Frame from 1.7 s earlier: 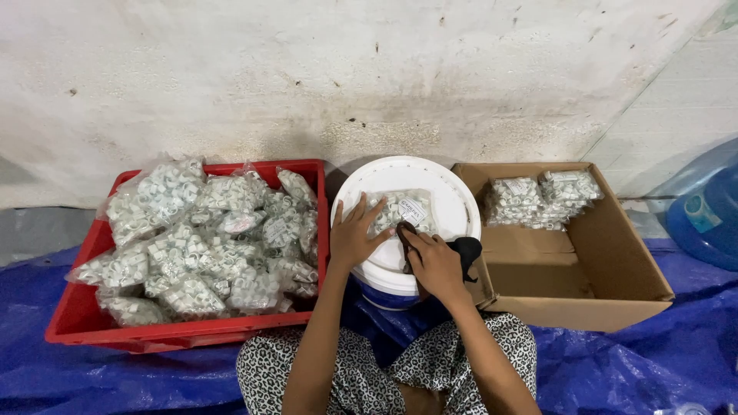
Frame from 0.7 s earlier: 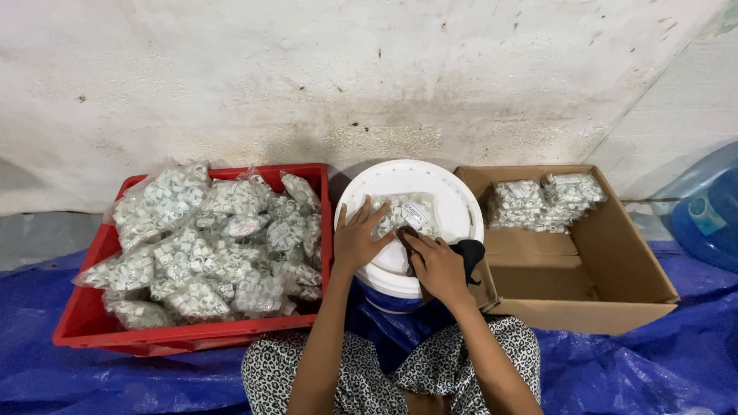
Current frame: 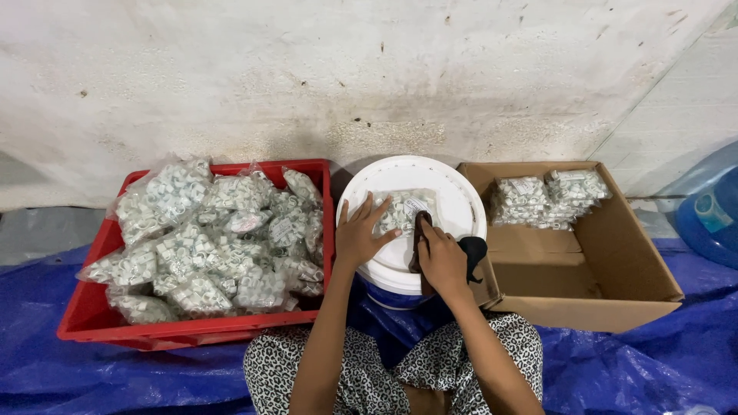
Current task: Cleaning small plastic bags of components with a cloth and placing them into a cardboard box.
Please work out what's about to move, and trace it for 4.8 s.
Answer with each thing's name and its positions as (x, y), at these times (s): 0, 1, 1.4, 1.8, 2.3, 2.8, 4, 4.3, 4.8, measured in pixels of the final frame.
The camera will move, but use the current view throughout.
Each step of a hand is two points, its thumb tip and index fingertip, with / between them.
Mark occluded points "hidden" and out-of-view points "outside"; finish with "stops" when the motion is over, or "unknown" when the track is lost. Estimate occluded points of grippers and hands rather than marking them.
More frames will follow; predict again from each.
left hand: (404, 230)/(391, 198) (404, 231)/(392, 200) (401, 237)/(392, 199) (405, 232)/(392, 199) (394, 222)/(384, 197) (410, 243)/(385, 197) (402, 250)/(382, 194) stops
right hand: (423, 241)/(421, 219) (427, 240)/(430, 216) (407, 246)/(403, 223) (414, 247)/(407, 228) (433, 247)/(425, 230) (435, 235)/(427, 217) (427, 241)/(425, 221) (416, 249)/(409, 234) (411, 251)/(405, 231)

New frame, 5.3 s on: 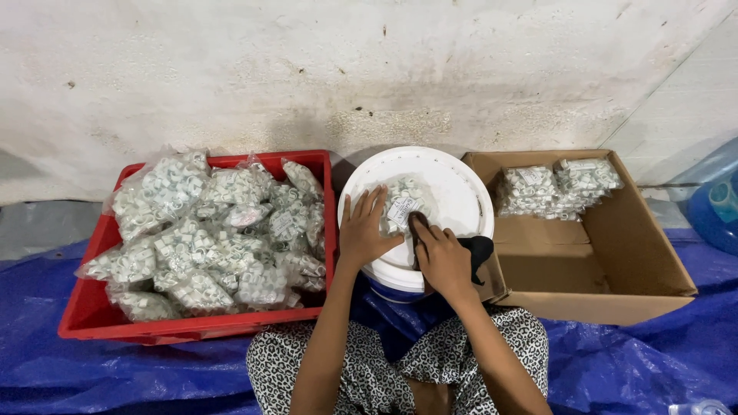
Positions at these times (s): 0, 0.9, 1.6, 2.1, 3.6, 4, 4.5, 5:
right hand: (420, 242)/(414, 221) (421, 241)/(418, 218) (430, 239)/(420, 223) (429, 234)/(416, 222) (415, 237)/(414, 213) (406, 239)/(399, 220) (400, 238)/(395, 215) (408, 234)/(408, 212)

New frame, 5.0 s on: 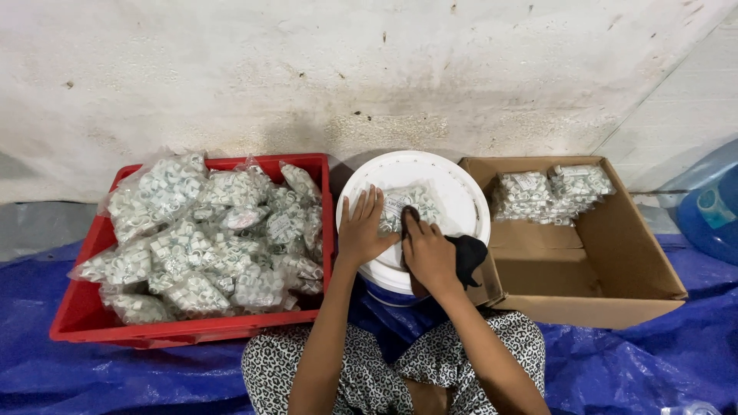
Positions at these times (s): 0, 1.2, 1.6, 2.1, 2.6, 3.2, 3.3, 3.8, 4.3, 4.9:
small clear bag of white components: (406, 207) (403, 209) (400, 207) (399, 207) (398, 209) (399, 189) (399, 197) (399, 209) (398, 195) (404, 208)
dark cloth: (451, 248) (449, 247) (458, 225) (458, 225) (465, 230) (465, 230) (465, 230) (465, 230) (465, 230) (470, 223)
left hand: (399, 237)/(380, 192) (397, 236)/(379, 191) (388, 232)/(373, 190) (386, 230)/(371, 187) (372, 199)/(356, 186) (375, 197)/(366, 186) (372, 202)/(365, 199) (373, 221)/(374, 229) (375, 182)/(365, 174) (370, 231)/(375, 222)
right hand: (407, 237)/(407, 214) (412, 237)/(409, 215) (447, 198)/(448, 176) (442, 205)/(443, 183) (419, 196)/(434, 181) (426, 199)/(421, 176) (429, 202)/(422, 185) (427, 212)/(430, 219) (424, 190)/(431, 181) (475, 187)/(465, 171)

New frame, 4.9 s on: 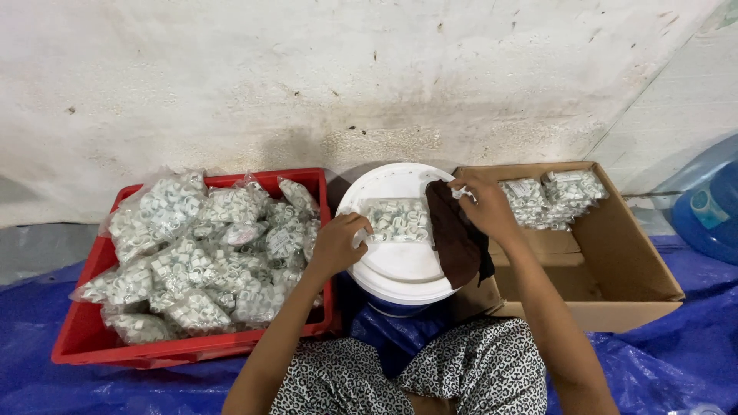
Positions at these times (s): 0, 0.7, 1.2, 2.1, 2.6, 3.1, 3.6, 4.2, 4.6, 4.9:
dark cloth: (458, 233) (456, 239) (449, 249) (442, 260) stops
left hand: (363, 244)/(367, 235) (390, 246)/(385, 209) (392, 244)/(386, 210) (386, 235)/(385, 212) (387, 236)/(386, 211) (387, 236)/(386, 211) (390, 239)/(386, 209) (387, 237)/(379, 207) stops
right hand: (464, 198)/(453, 183) (439, 202)/(431, 193) (410, 233)/(405, 220) (406, 238)/(411, 223) (414, 246)/(408, 223) (398, 250)/(389, 231) (420, 238)/(413, 217) (417, 245)/(410, 224) (402, 251)/(393, 230) (407, 252)/(400, 231)

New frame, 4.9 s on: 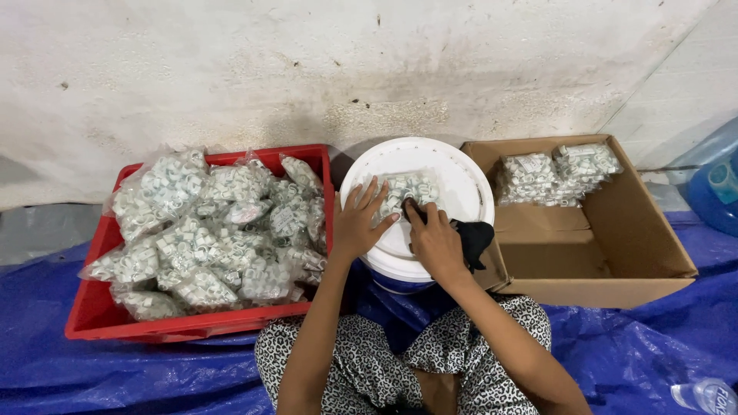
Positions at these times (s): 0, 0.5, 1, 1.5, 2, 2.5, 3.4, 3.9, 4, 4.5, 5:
right hand: (416, 228)/(409, 207) (406, 234)/(403, 206) (403, 236)/(400, 205) (403, 237)/(399, 211) (402, 236)/(397, 208) (401, 237)/(398, 210) (413, 231)/(411, 205) stops

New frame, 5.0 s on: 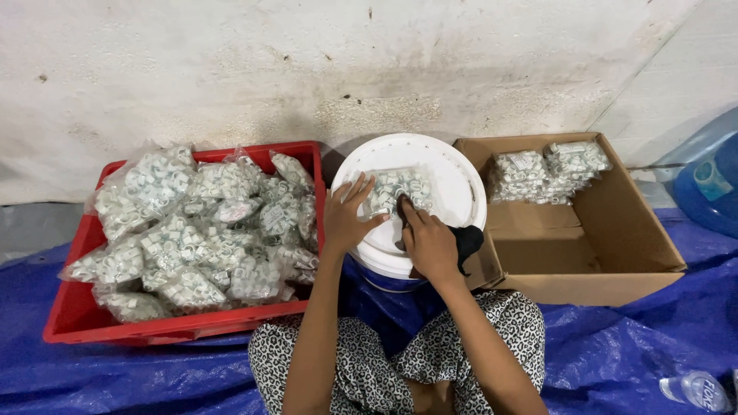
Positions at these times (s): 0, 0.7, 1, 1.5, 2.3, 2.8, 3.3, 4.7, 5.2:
right hand: (406, 227)/(405, 203) (405, 228)/(399, 207) (415, 222)/(420, 196) (415, 220)/(421, 195) (402, 226)/(395, 203) (396, 226)/(393, 201) (399, 224)/(398, 200) (417, 217)/(423, 193) (412, 222)/(410, 199)

